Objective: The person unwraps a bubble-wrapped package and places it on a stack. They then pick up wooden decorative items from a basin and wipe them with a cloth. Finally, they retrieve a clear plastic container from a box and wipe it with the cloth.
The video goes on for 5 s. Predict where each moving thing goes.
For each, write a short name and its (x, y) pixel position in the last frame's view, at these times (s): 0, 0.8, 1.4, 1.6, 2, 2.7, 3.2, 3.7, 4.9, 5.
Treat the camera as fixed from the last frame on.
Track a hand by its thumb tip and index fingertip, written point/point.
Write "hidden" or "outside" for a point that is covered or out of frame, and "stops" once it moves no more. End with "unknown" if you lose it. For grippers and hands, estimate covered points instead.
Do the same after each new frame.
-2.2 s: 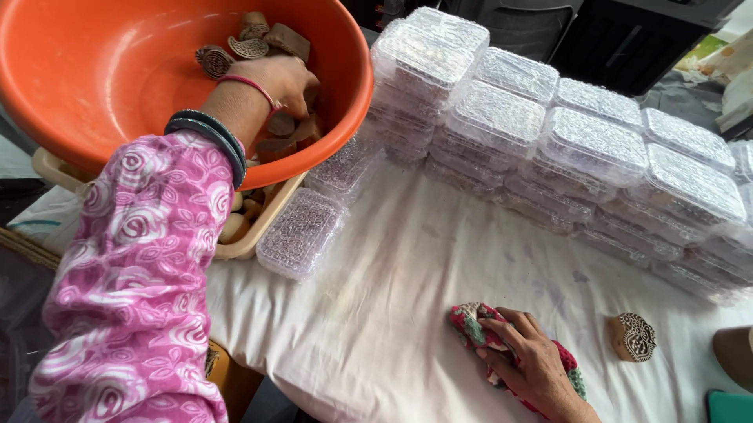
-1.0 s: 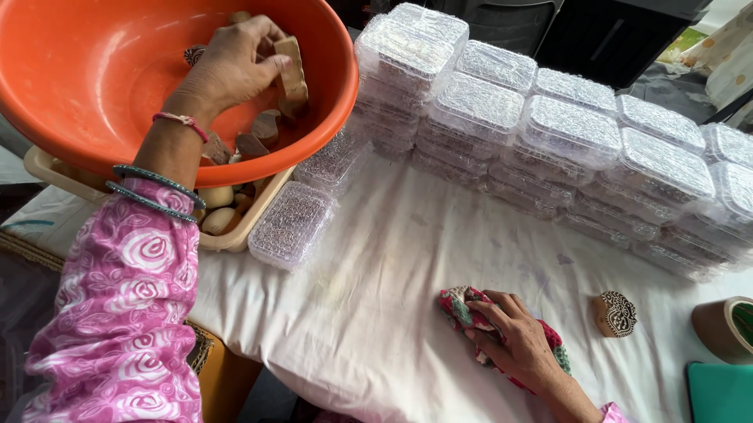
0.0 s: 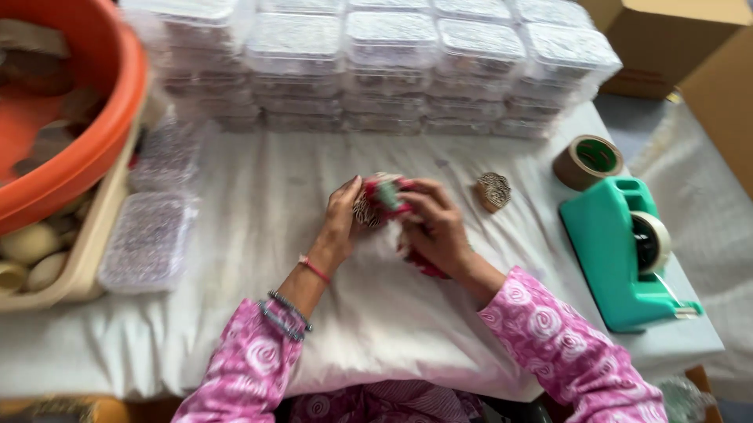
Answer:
carved wooden printing block: (369, 206) (372, 205) (374, 224) (378, 209) (374, 217) (377, 221) (376, 221) (369, 213) (370, 212) (364, 208)
red and green patterned cloth: (404, 216) (392, 235) (402, 222) (402, 234) (427, 205) (408, 220) (409, 213) (411, 208) (410, 224) (413, 229)
left hand: (359, 177)/(380, 178) (360, 186)/(377, 189) (364, 187)/(386, 199) (360, 185)/(384, 198) (353, 177)/(384, 195) (363, 187)/(384, 198) (361, 187)/(384, 196) (360, 184)/(376, 197) (359, 185)/(383, 183) (351, 181)/(374, 178)
right hand: (405, 219)/(401, 198) (376, 245)/(374, 225) (399, 216)/(399, 199) (385, 245)/(381, 225) (429, 181)/(432, 163) (390, 222)/(384, 202) (405, 212)/(396, 190) (414, 194)/(411, 177) (392, 227)/(389, 198) (390, 236)/(380, 214)

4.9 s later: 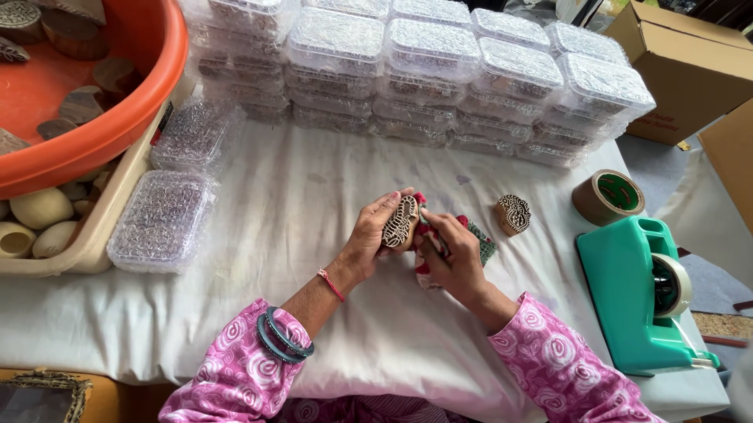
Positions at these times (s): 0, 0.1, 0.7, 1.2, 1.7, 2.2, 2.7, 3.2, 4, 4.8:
carved wooden printing block: (401, 222) (395, 217) (402, 213) (404, 215) (408, 204) (411, 206) (408, 205) (415, 212) (408, 216) (404, 219)
left hand: (394, 194)/(417, 195) (387, 189)/(408, 188) (398, 196)/(407, 196) (401, 197)/(395, 200) (401, 200)/(398, 202) (408, 207)/(402, 207) (401, 204)/(399, 197) (419, 219)/(417, 201) (417, 229)/(408, 192) (415, 228)/(411, 200)
right hand: (421, 240)/(423, 211) (418, 249)/(412, 226) (402, 250)/(421, 204) (425, 233)/(432, 213) (421, 234)/(435, 212) (424, 227)/(436, 207) (416, 240)/(430, 225) (429, 224)/(437, 193) (437, 221)/(439, 202) (440, 235)/(432, 208)

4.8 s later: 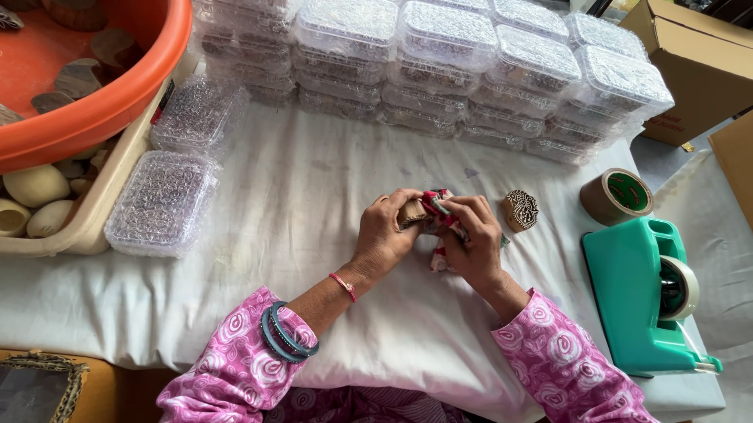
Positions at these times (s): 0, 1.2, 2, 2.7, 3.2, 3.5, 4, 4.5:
carved wooden printing block: (412, 213) (421, 199) (435, 212) (431, 205) (428, 207) (427, 219) stops
left hand: (422, 223)/(420, 193) (414, 201)/(423, 202) (427, 232)/(432, 185) (419, 233)/(425, 189) (424, 229)/(426, 188) stops
right hand: (448, 231)/(442, 203) (449, 232)/(443, 206) (459, 214)/(459, 191) (443, 250)/(433, 221) (439, 245)/(435, 220) (453, 229)/(448, 202) (453, 232)/(448, 205) (445, 240)/(441, 213)

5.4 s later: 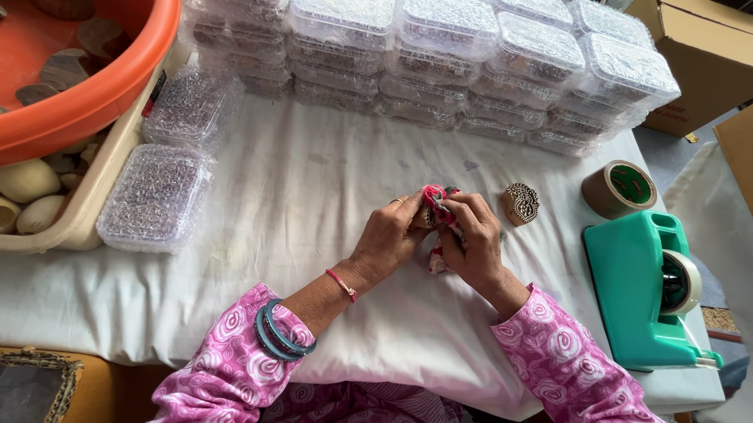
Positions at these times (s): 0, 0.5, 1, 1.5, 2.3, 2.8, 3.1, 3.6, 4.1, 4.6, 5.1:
carved wooden printing block: (424, 215) (424, 208) (430, 199) (428, 196) (419, 204) (423, 196) (417, 196) (422, 200) (414, 209) (409, 210) (421, 212)
red and green patterned cloth: (444, 219) (444, 223) (446, 224) (442, 222) (445, 219) (448, 227) (459, 223) (464, 222) (448, 233) (444, 233) (452, 236)
left hand: (428, 223)/(427, 191) (425, 224)/(424, 185) (427, 224)/(426, 183) (425, 223)/(422, 178) (418, 203)/(416, 211) (409, 198)/(413, 202) (409, 204)/(414, 188) (408, 203)/(418, 188) (409, 201)/(418, 193) (414, 204)/(410, 190) (430, 219)/(418, 192)
right hand: (445, 228)/(441, 201) (438, 228)/(439, 208) (437, 233)/(437, 212) (439, 250)/(433, 222) (447, 228)/(446, 199) (431, 261)/(432, 228) (462, 206)/(461, 194) (473, 194)/(467, 194) (446, 211)/(441, 206) (439, 213)/(437, 208) (447, 212)/(444, 202)

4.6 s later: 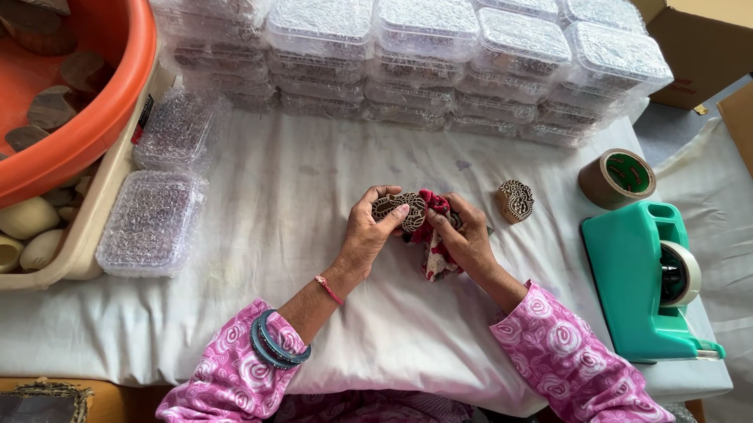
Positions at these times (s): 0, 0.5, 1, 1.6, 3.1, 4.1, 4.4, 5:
carved wooden printing block: (400, 211) (411, 213) (428, 232) (394, 209) (408, 212) (395, 211) (380, 208) (412, 240)
red and green patterned cloth: (438, 231) (444, 234) (450, 228) (433, 233) (449, 224) (432, 240) (428, 240) (437, 248)
left hand: (404, 205)/(401, 191) (420, 220)/(408, 192) (431, 231)/(437, 210) (396, 201)/(387, 195) (410, 216)/(410, 189) (409, 208)/(401, 180) (383, 197)/(371, 168) (415, 209)/(406, 186)
right hand: (431, 212)/(429, 206) (437, 211)/(434, 201) (444, 202)/(441, 197) (423, 226)/(428, 212) (446, 199)/(449, 195) (419, 229)/(420, 219) (414, 237)/(414, 223) (427, 224)/(424, 212)

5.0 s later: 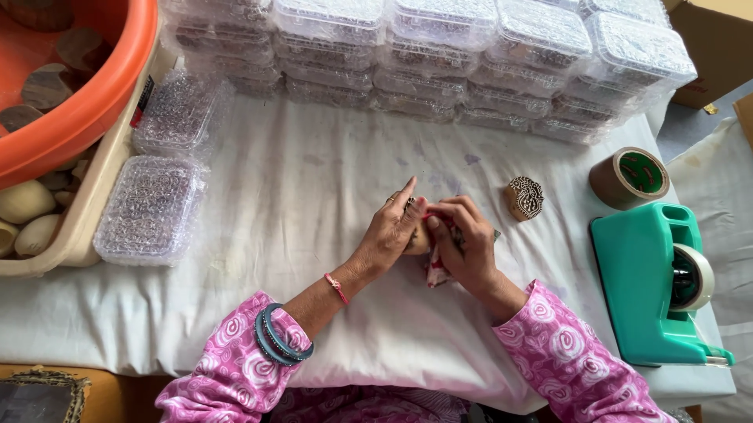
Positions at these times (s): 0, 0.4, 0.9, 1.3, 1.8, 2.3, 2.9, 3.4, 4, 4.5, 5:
carved wooden printing block: (416, 234) (427, 231) (409, 205) (405, 212) (406, 218) (394, 204) (408, 224) (404, 205) (397, 216) (407, 230) (405, 225)
red and green patterned cloth: (442, 243) (452, 236) (442, 231) (444, 229) (446, 229) (446, 229) (437, 232) (436, 231) (438, 233) stops
left hand: (422, 202)/(411, 178) (432, 253)/(424, 172) (421, 216)/(419, 171) (392, 186)/(416, 182) (399, 192)/(422, 199) (381, 179)/(405, 180) (400, 190)/(417, 201) (389, 183)/(392, 182) (383, 186)/(404, 188) (404, 196)/(413, 217) (396, 188)/(417, 201)
right hand: (433, 219)/(430, 206) (445, 205)/(444, 192) (435, 220)/(431, 200) (428, 240)/(421, 214) (430, 238)/(422, 217) (413, 260)/(397, 238) (439, 231)/(431, 210) (429, 229)/(425, 214) (421, 242)/(420, 226) (425, 246)/(418, 228) (432, 229)/(430, 207)

